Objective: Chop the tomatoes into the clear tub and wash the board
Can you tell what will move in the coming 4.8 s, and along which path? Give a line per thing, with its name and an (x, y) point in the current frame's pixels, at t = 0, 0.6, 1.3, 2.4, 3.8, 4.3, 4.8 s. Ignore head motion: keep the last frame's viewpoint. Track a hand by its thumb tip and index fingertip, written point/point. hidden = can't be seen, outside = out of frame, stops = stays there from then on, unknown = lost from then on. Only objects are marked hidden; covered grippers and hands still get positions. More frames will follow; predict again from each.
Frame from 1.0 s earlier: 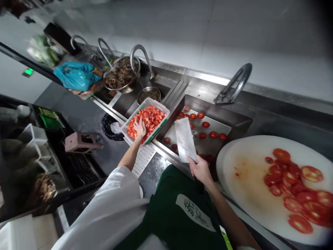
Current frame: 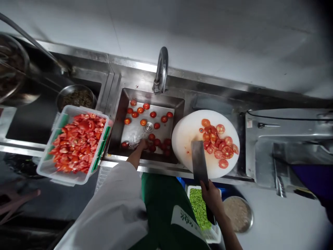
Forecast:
steel cleaver with black handle: (199, 163) (203, 154) (206, 154) (207, 160) (202, 158) (215, 177) (207, 166)
red tomato: hidden (191, 140) (198, 147) (199, 148) (195, 150) (198, 144) (191, 148)
left hand: (152, 140)/(149, 140) (191, 143)/(190, 139) (202, 150)/(199, 147) (202, 154)/(201, 145) (197, 148)/(198, 151) (202, 143)/(201, 139) (196, 153)/(191, 142)
right hand: (202, 181)/(201, 183) (209, 172)/(208, 172) (214, 177)/(209, 174) (216, 179)/(214, 179) (210, 172)/(204, 167) (227, 200)/(225, 202) (216, 186)/(214, 187)

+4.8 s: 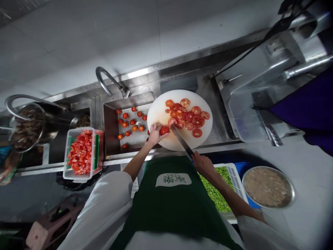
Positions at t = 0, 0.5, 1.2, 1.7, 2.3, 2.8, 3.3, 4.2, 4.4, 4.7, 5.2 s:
steel cleaver with black handle: (182, 142) (177, 137) (190, 153) (178, 139) (169, 133) (189, 152) (160, 143) (163, 132) (178, 143) (182, 142) (181, 138)
red tomato: (164, 131) (164, 130) (164, 130) (165, 133) (164, 135) (168, 134) (153, 129) hidden hidden hidden hidden
left hand: (169, 133)/(164, 125) (163, 131)/(165, 131) (161, 132)/(167, 127) (167, 136)/(165, 130) (164, 135)/(166, 134) (170, 135)/(171, 129) (157, 132)/(156, 125) unknown
right hand: (192, 156)/(194, 158) (189, 153)/(191, 154) (204, 167)/(205, 169) (187, 155)/(188, 156) (179, 150)/(180, 151) (191, 165)/(196, 175) (159, 154)/(161, 158) (164, 144)/(170, 149) (181, 153)/(180, 159) (185, 154)/(185, 160) (183, 153)/(186, 156)

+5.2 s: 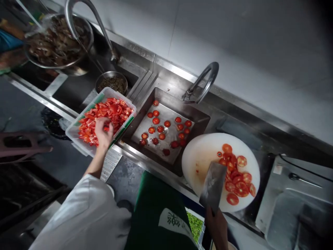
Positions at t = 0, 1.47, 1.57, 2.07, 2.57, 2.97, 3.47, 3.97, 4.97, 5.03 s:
steel cleaver with black handle: (213, 187) hidden (215, 190) (214, 183) (211, 185) (210, 192) (208, 170) (218, 193) (214, 183) (214, 183)
red tomato: hidden (157, 124) (161, 126) (204, 168) (198, 169) (196, 167) (196, 165) (209, 173) (212, 175) (212, 175)
left hand: (114, 125)/(114, 123) (161, 120)/(162, 123) (165, 124)/(166, 123) (207, 170)/(208, 164) (203, 172)/(201, 167) (200, 168)/(199, 165) (200, 168)/(199, 165) (208, 178)/(208, 170) (210, 175)/(218, 172) (206, 172)/(212, 172)

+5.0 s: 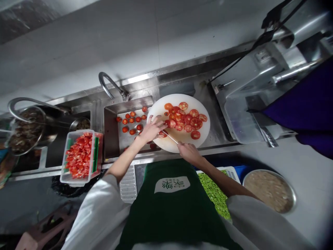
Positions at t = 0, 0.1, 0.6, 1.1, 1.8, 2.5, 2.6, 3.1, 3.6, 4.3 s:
steel cleaver with black handle: (171, 138) (171, 138) (188, 150) (180, 143) (172, 140) (174, 149) (184, 155) (175, 143) (170, 142) (185, 156)
left hand: (164, 135)/(165, 129) (163, 135)/(166, 131) (164, 134)/(165, 134) (163, 126)/(160, 128) (158, 135)/(158, 132) (157, 135)/(159, 135) (156, 135)/(160, 133) (163, 139)/(163, 131) (160, 137)/(162, 138) (159, 134)/(160, 132)
right hand: (182, 149)/(180, 146) (182, 149)/(180, 145) (209, 164)/(206, 163) (191, 157)/(191, 159) (184, 154)/(184, 155) (188, 162)/(186, 163) (200, 171)/(200, 174) (186, 158)/(186, 160) (182, 160)/(183, 161) (197, 172)/(199, 176)

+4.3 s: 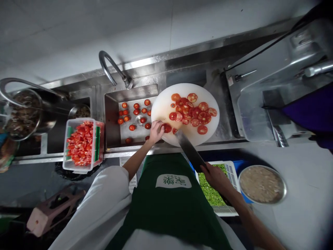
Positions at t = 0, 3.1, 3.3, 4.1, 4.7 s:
steel cleaver with black handle: (189, 150) (181, 135) (180, 135) (177, 126) (176, 131)
red tomato: hidden hidden (150, 128) (169, 126) (165, 127)
right hand: (201, 166)/(202, 170) (181, 149)/(185, 153) (182, 147)/(186, 150) (187, 141)/(187, 141) (191, 149)/(187, 147)

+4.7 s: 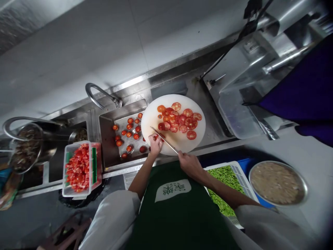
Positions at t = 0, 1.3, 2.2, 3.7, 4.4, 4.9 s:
steel cleaver with black handle: (166, 142) (174, 146) (169, 147) (173, 147) (163, 146) (183, 155)
right hand: (182, 158)/(179, 156) (187, 161)/(188, 161) (176, 155)/(174, 154) (175, 159)/(181, 163) (164, 159)/(169, 163) (186, 171)/(190, 178)

